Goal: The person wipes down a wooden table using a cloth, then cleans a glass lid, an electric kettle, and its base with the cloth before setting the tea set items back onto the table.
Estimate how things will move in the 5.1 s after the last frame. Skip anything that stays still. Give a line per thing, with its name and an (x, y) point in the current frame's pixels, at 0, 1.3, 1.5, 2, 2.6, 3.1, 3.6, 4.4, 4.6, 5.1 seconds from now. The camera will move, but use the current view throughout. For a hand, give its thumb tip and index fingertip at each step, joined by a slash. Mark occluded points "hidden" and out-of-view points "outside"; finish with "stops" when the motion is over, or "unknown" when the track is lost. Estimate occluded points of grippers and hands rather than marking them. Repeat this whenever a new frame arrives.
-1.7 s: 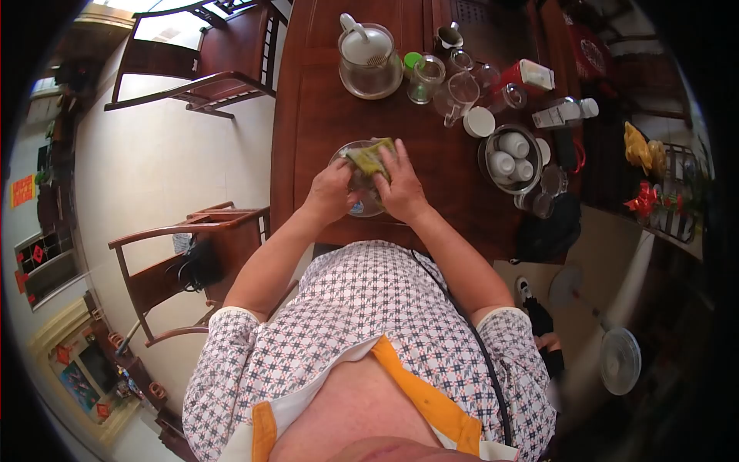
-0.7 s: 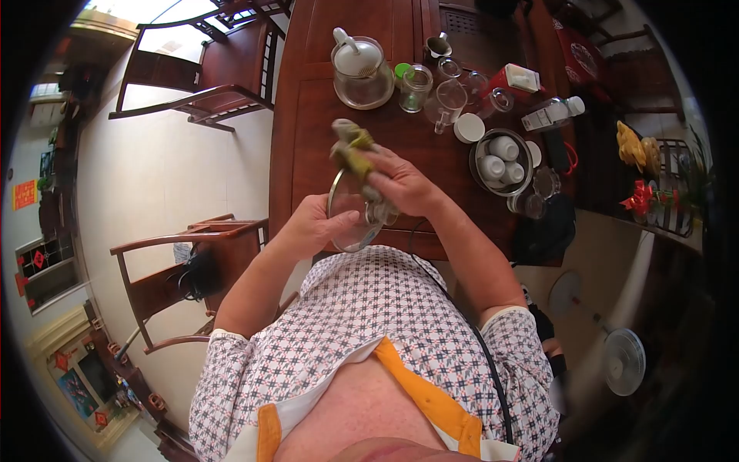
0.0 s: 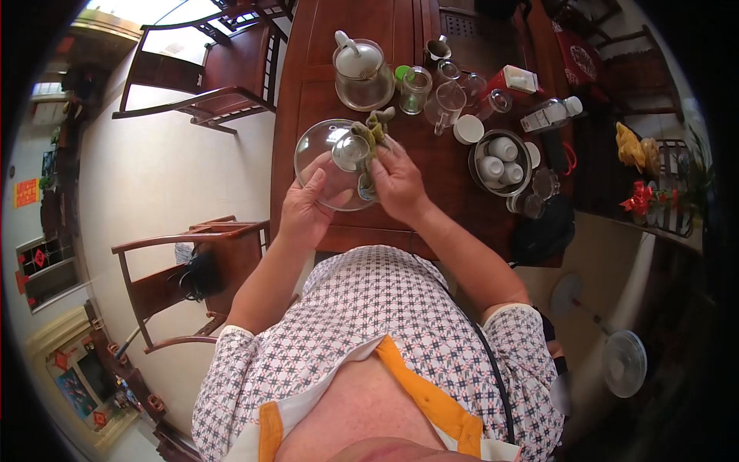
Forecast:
round glass lid with blue sticker: (338, 164) (359, 179) (360, 173) (343, 155) (336, 169) (347, 222) (345, 246) (346, 227) (353, 210) (338, 189)
yellow-green cloth: (372, 139) (383, 140) (395, 164) (362, 178) (379, 169) (343, 190) (328, 228) (382, 201) (391, 224) (371, 202)
left hand: (317, 170)/(329, 153) (330, 175)/(349, 163) (343, 176)/(357, 163) (312, 162)/(347, 149) (290, 175)/(329, 163) (330, 187)/(351, 185) (310, 182)/(355, 202) (322, 194)/(351, 212) (314, 195)/(349, 206) (341, 211)/(297, 164)
right hand: (371, 161)/(369, 138) (387, 150)/(378, 137) (392, 174)/(389, 155) (360, 209)/(352, 184) (389, 169)/(375, 153) (349, 230)/(325, 194) (344, 251)/(314, 183) (370, 183)/(357, 184) (382, 184)/(366, 188) (367, 190)/(360, 175)

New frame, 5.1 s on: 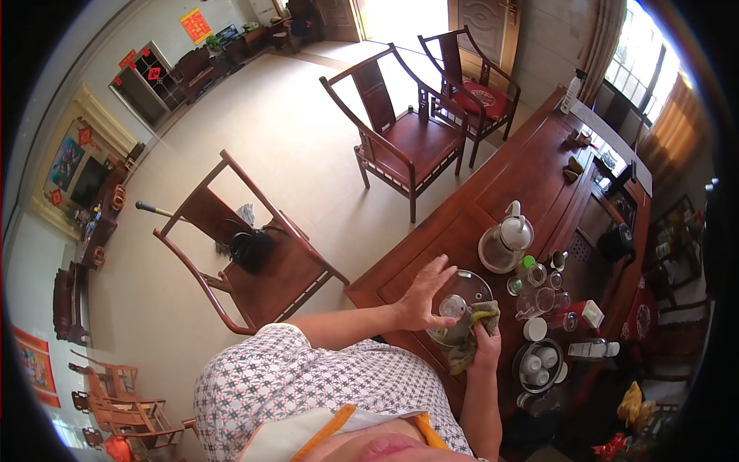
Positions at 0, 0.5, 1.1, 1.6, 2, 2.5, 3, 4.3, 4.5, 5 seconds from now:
round glass lid with blue sticker: (460, 306) (460, 295) (476, 277) (440, 279) (451, 289) (453, 289) (455, 303) (422, 317) (418, 317) (429, 276)
yellow-green cloth: (471, 329) (453, 318) (436, 280) (448, 277) (465, 291) (432, 313) (477, 297) (462, 333) stops
left hand: (452, 320)/(453, 270) (448, 276)/(463, 277) (454, 274)/(486, 289) (442, 273)/(464, 262) (449, 269)/(476, 276) (447, 264)/(477, 273) (454, 285)/(480, 290) (426, 307)/(426, 290) (423, 311)/(421, 292) (437, 279)/(434, 257)
right hand: (476, 321)/(479, 309) (449, 318)/(452, 303) (415, 315)/(414, 278) (441, 296)/(467, 264) (477, 295)/(479, 278) (437, 326)/(440, 311) (476, 300)/(488, 290) (463, 334)/(483, 323) (474, 329)/(498, 325) (478, 329)/(500, 327)

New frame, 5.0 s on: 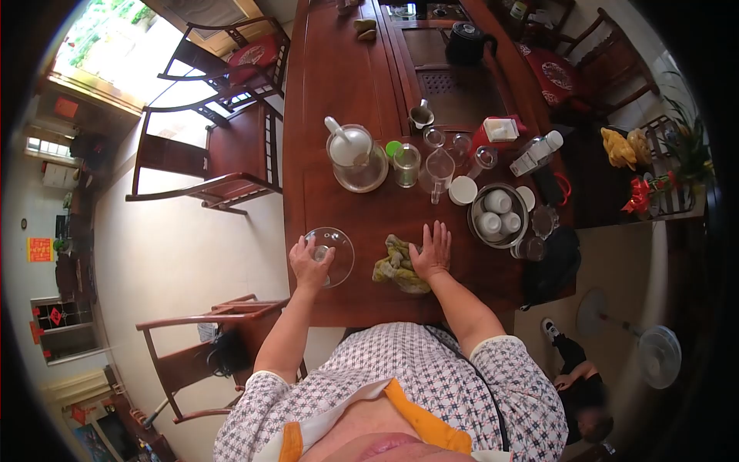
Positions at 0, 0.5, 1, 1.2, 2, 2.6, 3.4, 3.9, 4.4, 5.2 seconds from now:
round glass lid with blue sticker: (324, 256) (324, 221) (347, 228) (348, 228) (354, 220) stops
black gooseneck electric kettle: (465, 45) (465, 45) (465, 45) (465, 45) (465, 45) (465, 45) (465, 45) (463, 48) (455, 48) (418, 166)
black kettle lid with silver knob: (468, 30) (468, 30) (468, 30) (468, 30) (468, 30) (468, 30) (468, 30) (467, 33) (457, 31) (423, 138)
left hand: (332, 251)/(312, 237) (332, 218)/(314, 202) (353, 229)/(341, 209) (353, 231)/(341, 210) (337, 230)/(308, 210) (301, 218)/(280, 224) (301, 222)/(280, 223) (299, 222)/(279, 223) (301, 220)/(279, 222) (307, 220)/(282, 222)
right hand: (412, 245)/(428, 223) (412, 246)/(426, 223) (413, 246)/(427, 223) (413, 246)/(427, 223) (412, 247)/(426, 223) (453, 126)/(450, 112) (499, 45)/(496, 27) (492, 48)/(492, 44) (474, 59)/(477, 59) (503, 198)/(504, 170)

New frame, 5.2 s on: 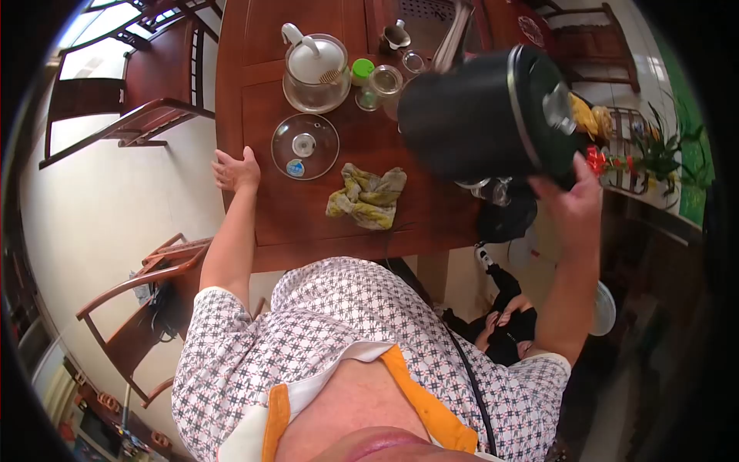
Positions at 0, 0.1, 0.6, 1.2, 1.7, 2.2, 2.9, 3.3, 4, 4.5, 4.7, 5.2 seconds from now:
yellow-green cloth: (366, 196) (366, 196) (372, 237) stops
black gooseneck electric kettle: (479, 119) (474, 168) (420, 215) (387, 180) (384, 174) (375, 178) (385, 181) (382, 179) (378, 178) (382, 184) (384, 186) (379, 180)
black kettle lid with silver knob: (550, 113) (533, 176) (437, 221) (399, 182) (390, 176) (386, 182) (402, 183) (404, 181) (426, 171) (289, 187) (287, 195) (352, 175)
left hand: (246, 149)/(215, 153) (255, 159)/(227, 150) (367, 251)/(379, 239) (348, 238)/(359, 220) (382, 197)/(370, 157) (385, 189)/(373, 161) (400, 183)/(383, 165) (403, 184)/(385, 171) (417, 166)/(394, 160) (267, 183)/(298, 160) (267, 191)/(295, 168) (334, 160)/(360, 144)
right hand: (538, 170)/(541, 141) (515, 222)/(520, 198) (434, 249)/(449, 240) (399, 209)/(415, 199) (387, 209)/(400, 200) (374, 232)/(377, 219) (400, 215)/(409, 193) (395, 211)/(409, 201) (395, 208)/(410, 199) (397, 217)/(409, 202) (398, 218)/(411, 203) (395, 213)/(408, 199)

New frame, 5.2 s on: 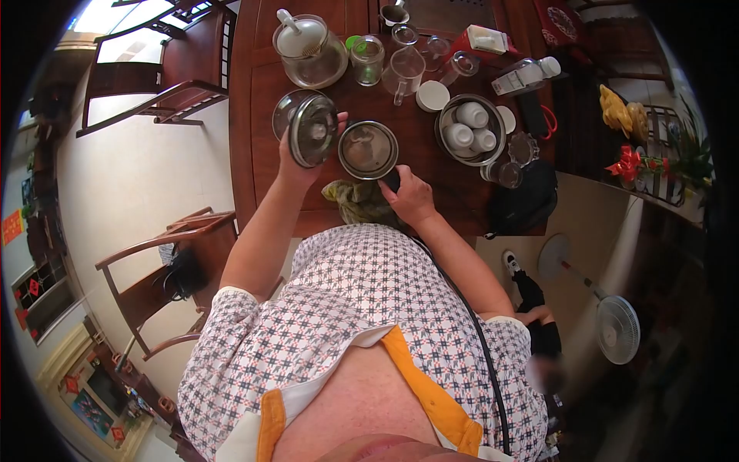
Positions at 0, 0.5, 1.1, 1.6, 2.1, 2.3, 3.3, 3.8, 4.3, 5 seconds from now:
yellow-green cloth: (360, 202) (360, 202) (360, 202) (360, 202) (371, 202) (350, 199) (347, 124) (381, 181) (371, 138) (299, 107)
black gooseneck electric kettle: (368, 150) (372, 151) (373, 150) (374, 136) (360, 139) (360, 139) (367, 141) (359, 139) (378, 149) (357, 139)
black kettle lid with silver knob: (313, 132) (367, 143) (369, 143) (370, 130) (362, 134) (367, 133) (362, 133) (360, 133) stops
left hand: (297, 119)/(327, 105) (376, 148)/(356, 136) (377, 148)/(365, 124) (373, 138)/(358, 113) (377, 213)/(375, 188) (353, 208)/(351, 192) (331, 135)/(338, 111) (366, 202)/(377, 176) (378, 136)/(378, 108) (298, 127)/(291, 106)
right hand: (380, 183)/(396, 170) (379, 178)/(395, 168) (377, 179)/(394, 167) (402, 154)/(414, 136) (389, 172)/(402, 158) (384, 170)/(396, 160) (389, 168)/(399, 157) stops

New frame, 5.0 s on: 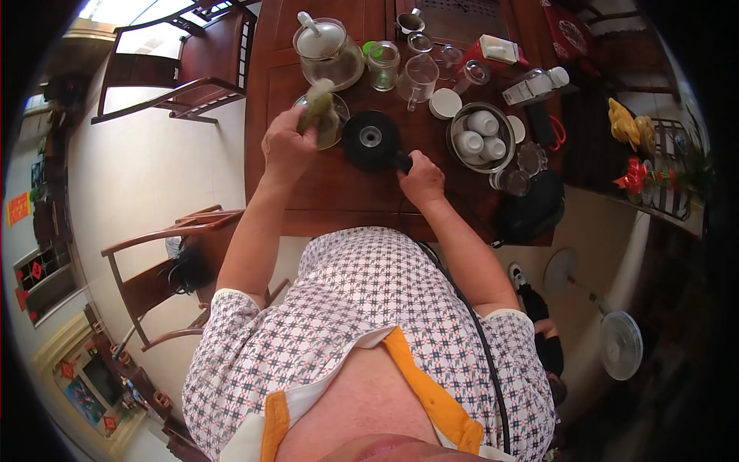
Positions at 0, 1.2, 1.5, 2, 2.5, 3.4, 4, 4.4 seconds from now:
yellow-green cloth: (316, 106) (365, 171) (329, 102) (383, 164) (373, 169) (341, 177) (352, 177) (353, 177)
left hand: (315, 124)/(309, 104) (361, 166)/(369, 140) (348, 140)/(361, 134) (383, 152)/(389, 150) (357, 190)/(367, 159) (329, 195)/(340, 162) (340, 193)/(349, 148) (340, 194)/(350, 147)

